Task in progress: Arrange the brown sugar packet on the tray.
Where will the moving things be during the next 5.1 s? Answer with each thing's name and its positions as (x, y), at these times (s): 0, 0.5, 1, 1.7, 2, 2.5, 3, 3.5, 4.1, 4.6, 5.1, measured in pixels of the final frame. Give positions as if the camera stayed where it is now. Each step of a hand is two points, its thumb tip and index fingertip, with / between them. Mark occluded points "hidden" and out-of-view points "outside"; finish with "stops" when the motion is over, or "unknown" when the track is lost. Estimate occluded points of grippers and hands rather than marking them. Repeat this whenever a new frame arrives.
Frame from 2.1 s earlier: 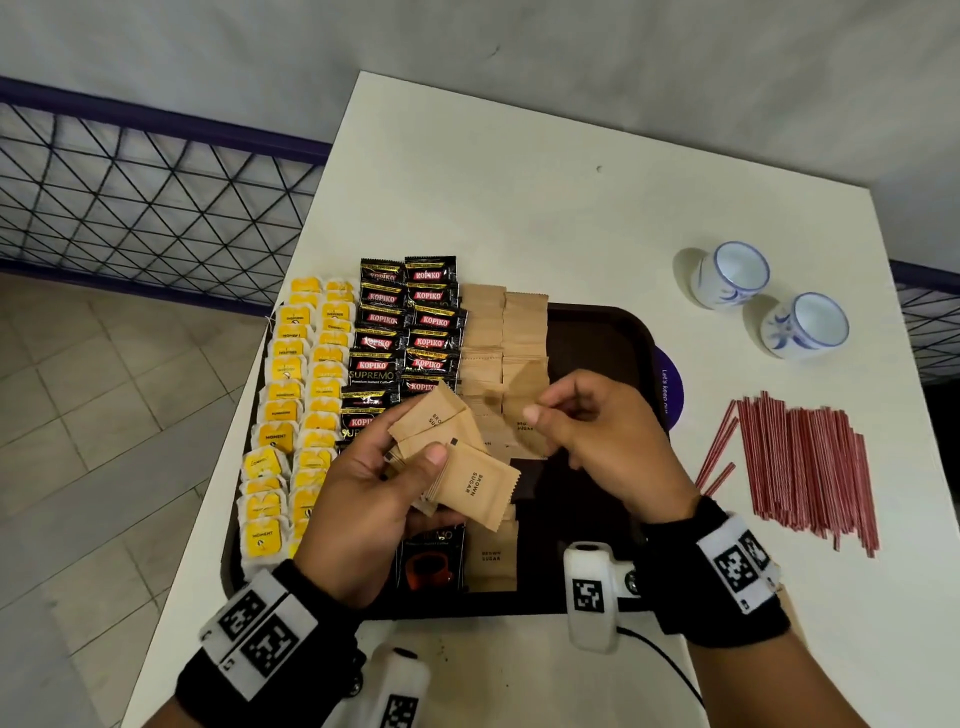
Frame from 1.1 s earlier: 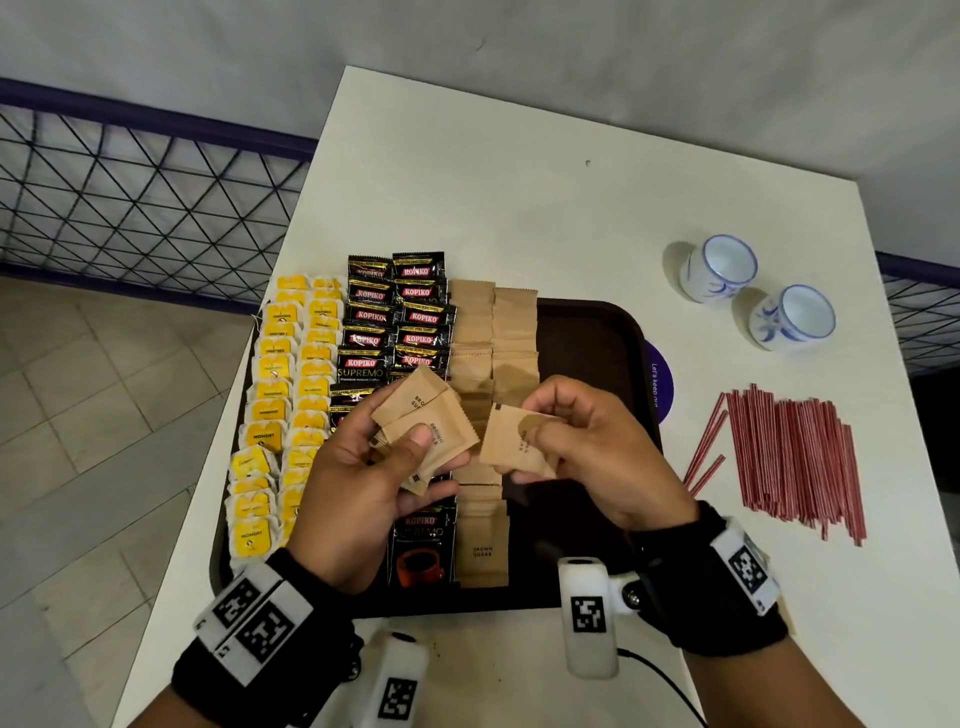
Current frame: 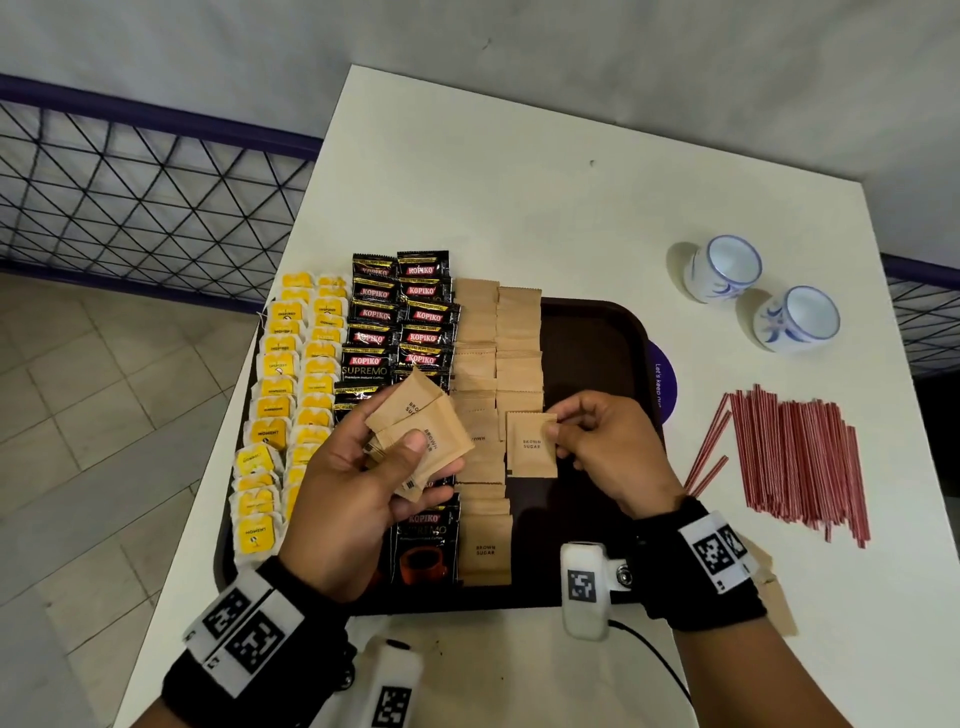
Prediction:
brown sugar packet: (531, 444) (522, 439) (522, 432) (521, 421) (521, 421) (521, 421) hidden hidden hidden hidden hidden
brown sugar packet: (430, 438) (436, 440) (472, 421) (537, 471) (527, 468) (521, 459) (523, 467) (523, 467) hidden hidden hidden
brown sugar packet: (405, 402) (412, 403) (425, 401) (415, 410) (417, 415) (423, 415) (466, 426) (554, 465) (524, 477) stops
brown sugar packet: hidden hidden (428, 464) (422, 461) (425, 463) (429, 463) (462, 472) (425, 451) (434, 456) (460, 431) (548, 436)
left hand: (417, 440)/(410, 386) (423, 439)/(414, 388) (422, 423)/(425, 384) (404, 423)/(411, 384) (407, 431)/(411, 388) (412, 428)/(415, 387) (458, 447)/(459, 396) (418, 455)/(421, 399) (425, 461)/(425, 403) (451, 443)/(449, 390) (439, 458)/(447, 414)
right hand: (549, 425)/(546, 421) (535, 408)/(548, 396) (492, 428)/(509, 419) (559, 448)/(554, 450) (544, 445)/(550, 443) (538, 432)/(548, 428) (484, 425)/(496, 414) (580, 454)/(572, 452) (535, 456)/(542, 452) (521, 432)/(525, 416) (579, 430)/(577, 423)

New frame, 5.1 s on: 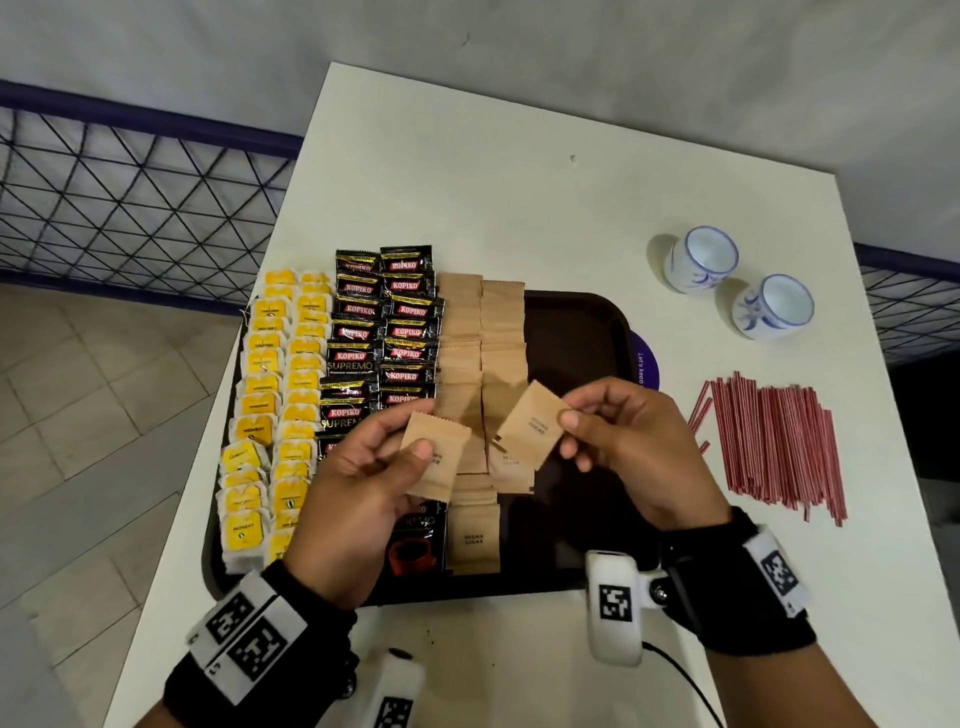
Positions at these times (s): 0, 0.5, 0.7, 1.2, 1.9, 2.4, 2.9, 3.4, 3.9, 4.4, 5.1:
brown sugar packet: (533, 425) (521, 487) (514, 482) (519, 477) hidden hidden hidden hidden hidden hidden hidden
brown sugar packet: (434, 456) (435, 468) (442, 475) (481, 490) (520, 496) (517, 494) (517, 494) (517, 494) (517, 494) (517, 494) (522, 502)
brown sugar packet: (757, 587) (757, 587) (757, 587) (757, 587) (757, 587) (734, 572) (727, 573) (709, 572) (705, 569) stops
left hand: (425, 448)/(432, 405) (425, 457)/(434, 427) (430, 459)/(439, 433) (462, 478)/(471, 460) (453, 495)/(466, 477) (550, 568)/(571, 557) (624, 633)/(635, 612) (622, 636)/(631, 612) (604, 622)/(617, 602) (507, 483)/(533, 430) (511, 481)/(576, 477)
right hand: (563, 418)/(560, 410) (540, 468)/(537, 467) (529, 461)/(528, 459) (541, 445)/(539, 439) (542, 483)/(540, 477) (703, 549)/(746, 529) (694, 566)/(730, 536) (689, 572)/(717, 534) (701, 582)/(701, 562) (700, 579)/(694, 568) (693, 579)/(693, 561)

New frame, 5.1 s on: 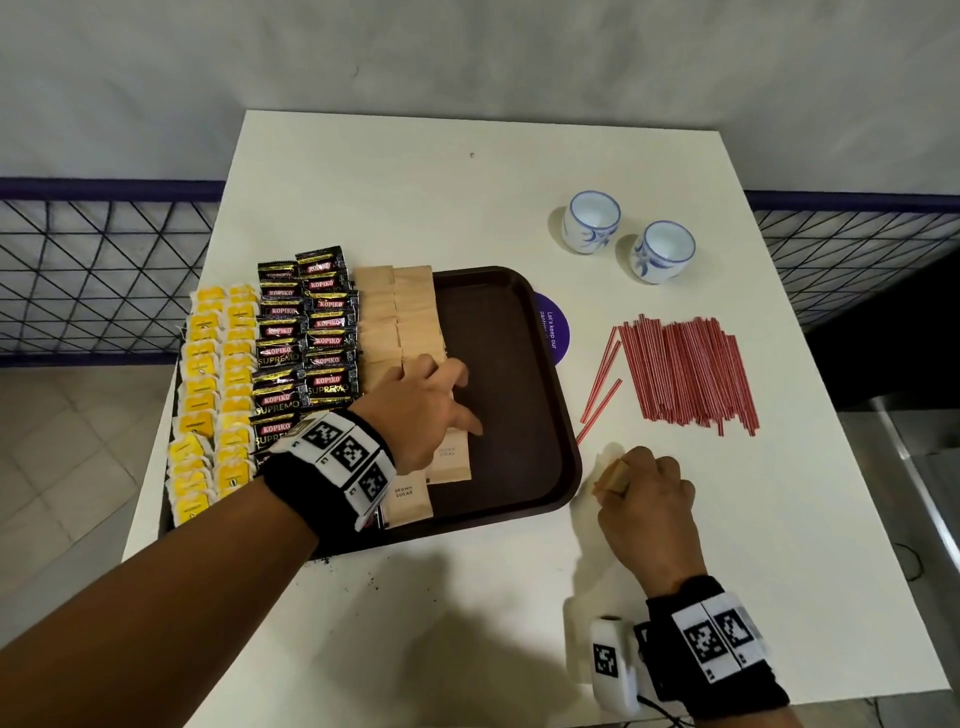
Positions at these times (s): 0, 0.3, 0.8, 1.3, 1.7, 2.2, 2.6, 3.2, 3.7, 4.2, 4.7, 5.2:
brown sugar packet: (610, 480) (611, 479) (611, 476) (611, 477) (612, 477) (616, 478) (616, 480) (616, 479) (627, 482) (488, 475) (470, 476) (465, 471)
left hand: (428, 433)/(490, 422) (428, 428)/(483, 412) (474, 485)/(486, 429) (438, 457)/(482, 420) (444, 463)/(477, 416) (443, 472)/(472, 417) (453, 465)/(462, 412) (440, 475)/(473, 419) (439, 436)/(440, 387) (387, 403)/(382, 393) (396, 398)/(392, 393) (390, 393)/(395, 394)
right hand: (619, 502)/(616, 486) (622, 506)/(618, 488) (622, 498)/(620, 482) (622, 498)/(621, 477) (621, 504)/(618, 487) (623, 498)/(623, 485) (626, 497)/(625, 486) (620, 495)/(626, 478) (632, 484)/(626, 483) (485, 456)/(475, 425) (467, 459)/(454, 438) (463, 456)/(451, 423)

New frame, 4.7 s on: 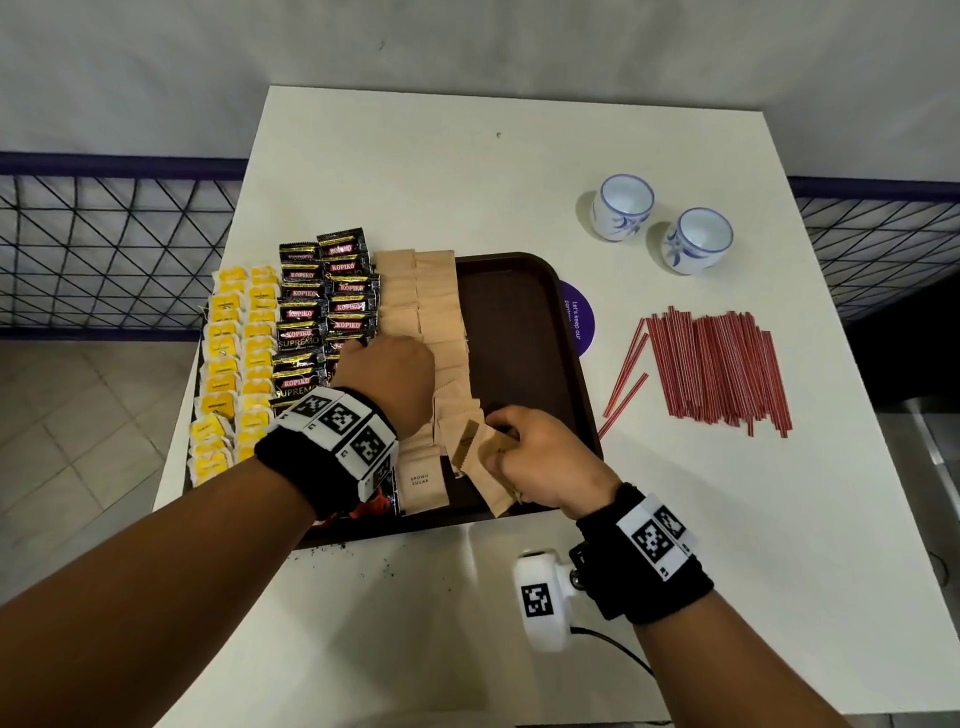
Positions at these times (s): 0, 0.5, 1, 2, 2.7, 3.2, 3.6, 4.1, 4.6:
brown sugar packet: (490, 470) (484, 464) (505, 461) (502, 482) (518, 467) (515, 423) (496, 415) (519, 432) (484, 475)
brown sugar packet: hidden hidden hidden hidden hidden (532, 463) (524, 455) (551, 475) hidden
left hand: (416, 385)/(411, 380) (410, 381)/(415, 382) (427, 392)/(446, 376) (439, 409)/(447, 395) (471, 448)/(468, 414) (483, 397)/(486, 399) (473, 428)/(487, 414) (468, 444)/(478, 438) (458, 429)/(465, 432)
right hand: (487, 451)/(473, 428) (482, 447)/(471, 413) (501, 446)/(491, 426) (501, 468)/(493, 475) (522, 458)/(508, 453) (522, 424)/(512, 414) (513, 412)/(501, 412) (530, 436)/(532, 435) (495, 476)/(507, 471)

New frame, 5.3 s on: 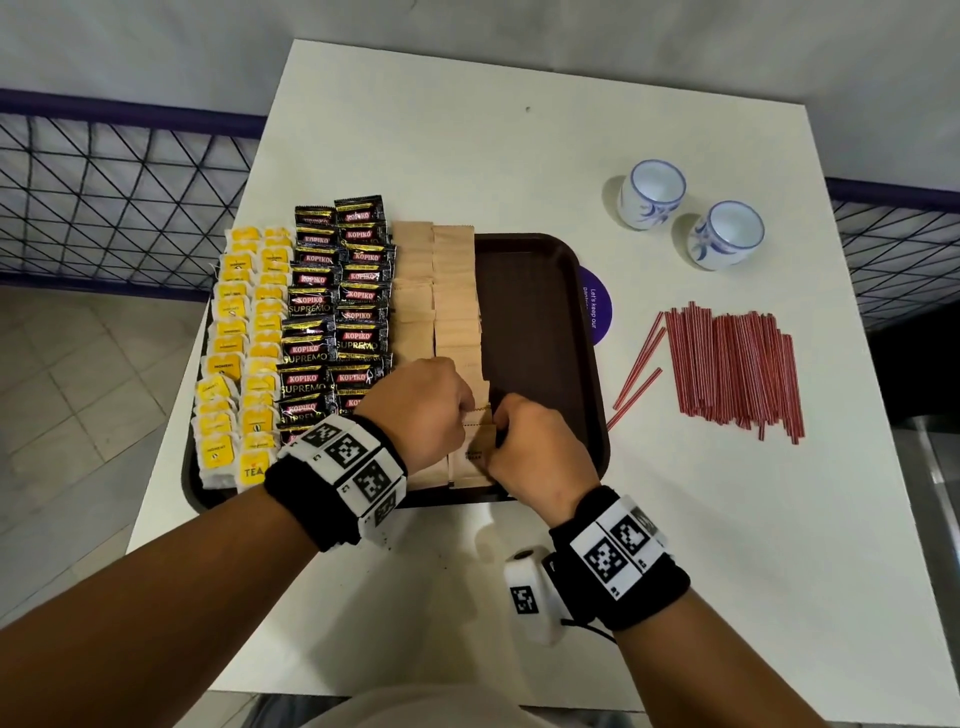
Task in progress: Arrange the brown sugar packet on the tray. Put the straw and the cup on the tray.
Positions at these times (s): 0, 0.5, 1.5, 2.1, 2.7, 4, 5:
brown sugar packet: hidden hidden (504, 407) (466, 386) (409, 413) (418, 461) (421, 452)
brown sugar packet: hidden hidden (532, 418) (521, 418) (508, 428) (476, 455) hidden
left hand: (453, 413)/(473, 413) (440, 405)/(455, 403) (524, 432)/(520, 381) (452, 399)/(470, 340) (403, 388)/(417, 375) (392, 443)/(411, 439) (636, 382)/(640, 356)
right hand: (487, 438)/(493, 434) (486, 441)/(494, 432) (506, 377)/(511, 366) (514, 426)/(504, 398) (511, 414)/(510, 417) (491, 448)/(477, 427) (736, 360)/(802, 370)

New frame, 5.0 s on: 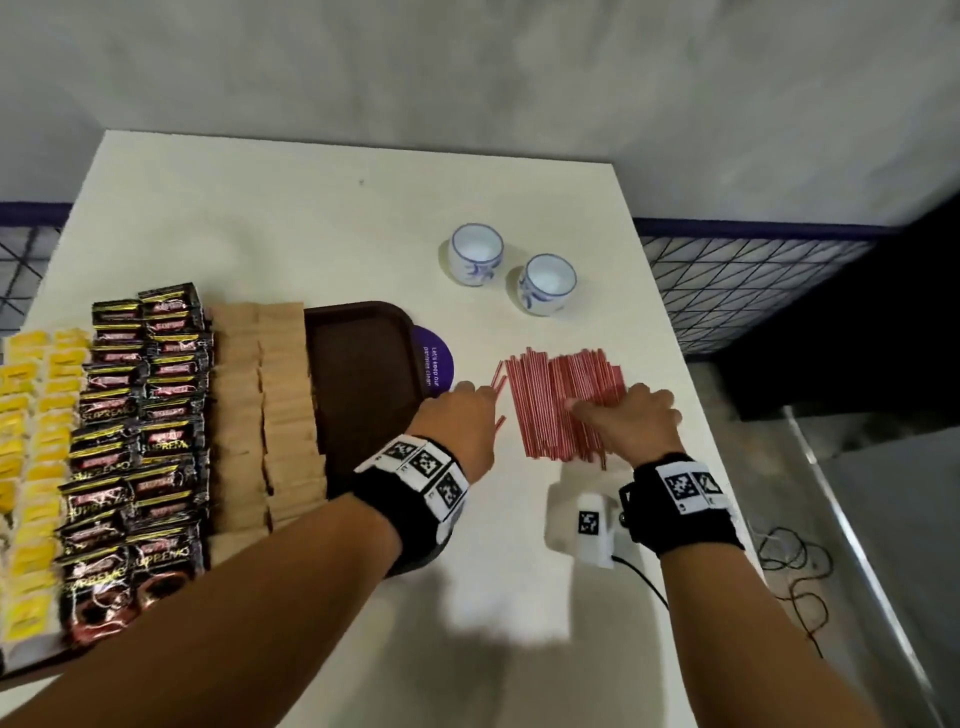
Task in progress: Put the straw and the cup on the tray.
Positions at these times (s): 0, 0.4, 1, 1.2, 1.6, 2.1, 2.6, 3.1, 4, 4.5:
bunch of red straws: (566, 402) (547, 402) hidden hidden hidden hidden (550, 391) (513, 402) (531, 388) (529, 397)
left hand: (476, 436)/(481, 408) (496, 404)/(491, 397) unknown
right hand: (567, 399)/(631, 397) (519, 400)/(588, 395) unknown

